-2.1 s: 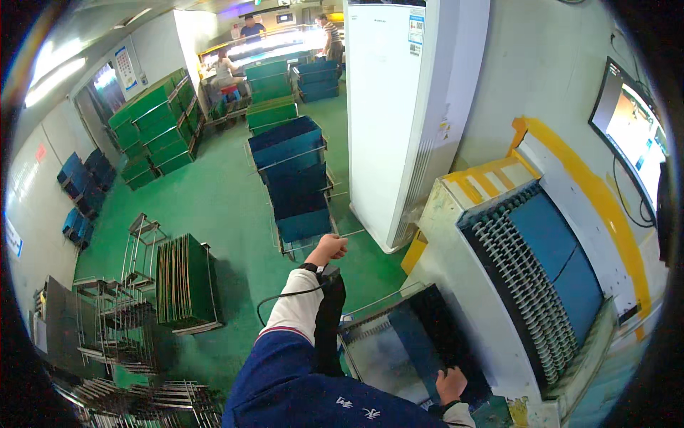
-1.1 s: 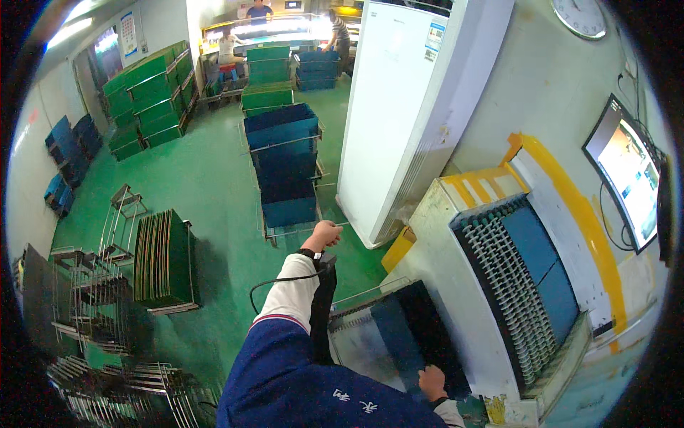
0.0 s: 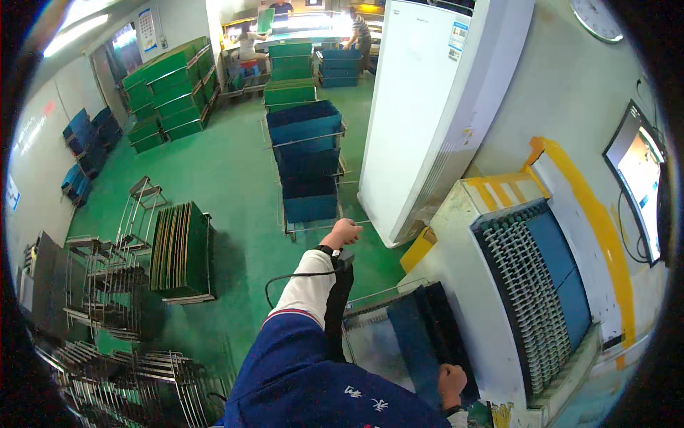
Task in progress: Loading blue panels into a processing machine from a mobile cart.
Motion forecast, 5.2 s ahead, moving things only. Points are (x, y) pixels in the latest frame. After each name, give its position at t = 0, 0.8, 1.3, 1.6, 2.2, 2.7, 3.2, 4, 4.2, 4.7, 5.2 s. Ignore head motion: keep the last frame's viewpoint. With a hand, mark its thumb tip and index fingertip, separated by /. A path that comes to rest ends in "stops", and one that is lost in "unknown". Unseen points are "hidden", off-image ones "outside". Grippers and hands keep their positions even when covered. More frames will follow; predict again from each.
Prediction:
blue rectangular panel: (417, 345) (416, 345) (416, 347) (433, 348) (495, 307) (502, 299) (542, 336) (563, 336) stops
blue rectangular panel: hidden hidden hidden hidden hidden (493, 289) (512, 292) (528, 276) (528, 273) stops
left hand: (361, 228)/(357, 233) (362, 230)/(358, 234) (368, 231)/(364, 235) (364, 230)/(361, 235) (390, 265)/(386, 269) (401, 298)/(405, 303) (431, 298)/(435, 298) (459, 271)/(460, 268) (462, 265)/(464, 262) (469, 262)/(471, 261) (470, 260)/(470, 260)
right hand: (442, 370)/(444, 368) (431, 375)/(436, 374) (439, 375)/(446, 374) (469, 377)/(481, 375) (509, 356)/(509, 348) (497, 332)/(492, 328) (508, 391)/(505, 383) (498, 414)/(495, 412) (503, 409)/(501, 408) stops

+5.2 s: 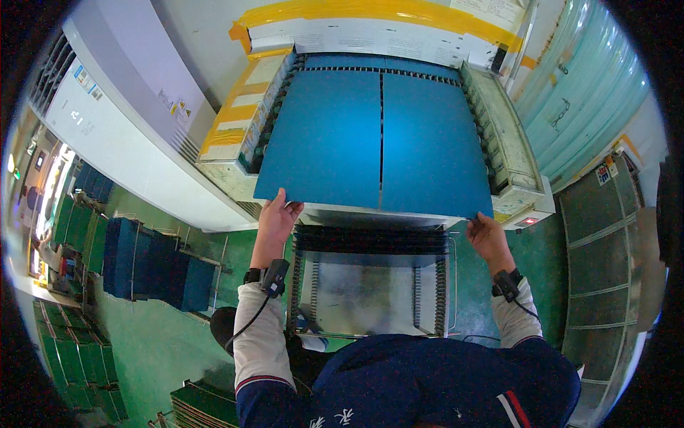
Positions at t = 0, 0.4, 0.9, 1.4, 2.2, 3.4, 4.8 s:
blue rectangular panel: (435, 139) (434, 138) (405, 112) stops
blue rectangular panel: (323, 135) (324, 132) (311, 148) stops
pair of blue panels: hidden hidden (365, 250) (365, 250) (356, 256) (354, 258) (327, 268)
left hand: (282, 190)/(284, 187) (282, 191)/(285, 187) (266, 194)/(273, 189) (207, 274)/(208, 271) (215, 300)/(213, 301) (222, 293)/(220, 295) (223, 293)/(220, 295)
right hand: (481, 214)/(479, 217) (481, 207)/(479, 212) (473, 206)/(463, 211) (393, 270)/(388, 248) (393, 263)/(389, 252) (398, 243)/(400, 236) (390, 273)/(388, 264)

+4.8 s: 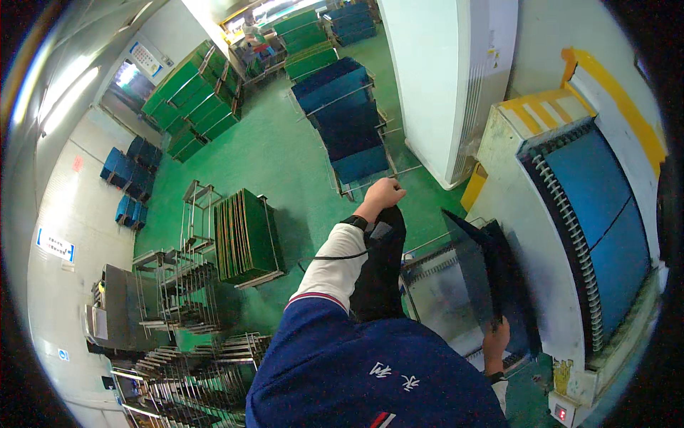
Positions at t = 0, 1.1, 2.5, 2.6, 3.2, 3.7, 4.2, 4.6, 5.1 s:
left hand: (404, 192)/(398, 191) (396, 196)/(389, 194) (405, 190)/(400, 189) (402, 191)/(397, 189) (400, 196)/(395, 194) (397, 198)/(391, 197) (391, 198)/(385, 196) (401, 196)/(395, 195) (402, 196)/(396, 193)
right hand: (491, 324)/(497, 318) (488, 330)/(495, 322) (476, 336)/(479, 331) (475, 336)/(478, 331) (481, 333)/(486, 329) (480, 332)/(486, 328) (484, 329)/(493, 325) (478, 330)/(486, 326) (477, 330)/(485, 325)

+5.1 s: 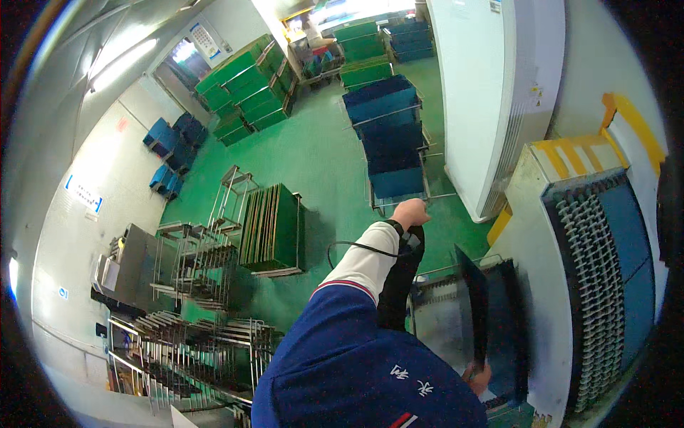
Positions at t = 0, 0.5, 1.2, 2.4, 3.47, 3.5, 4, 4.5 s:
right hand: (469, 365)/(479, 361) (483, 363)/(495, 360) (473, 366)/(490, 362) (471, 367)/(484, 365) (465, 371)/(477, 363) stops

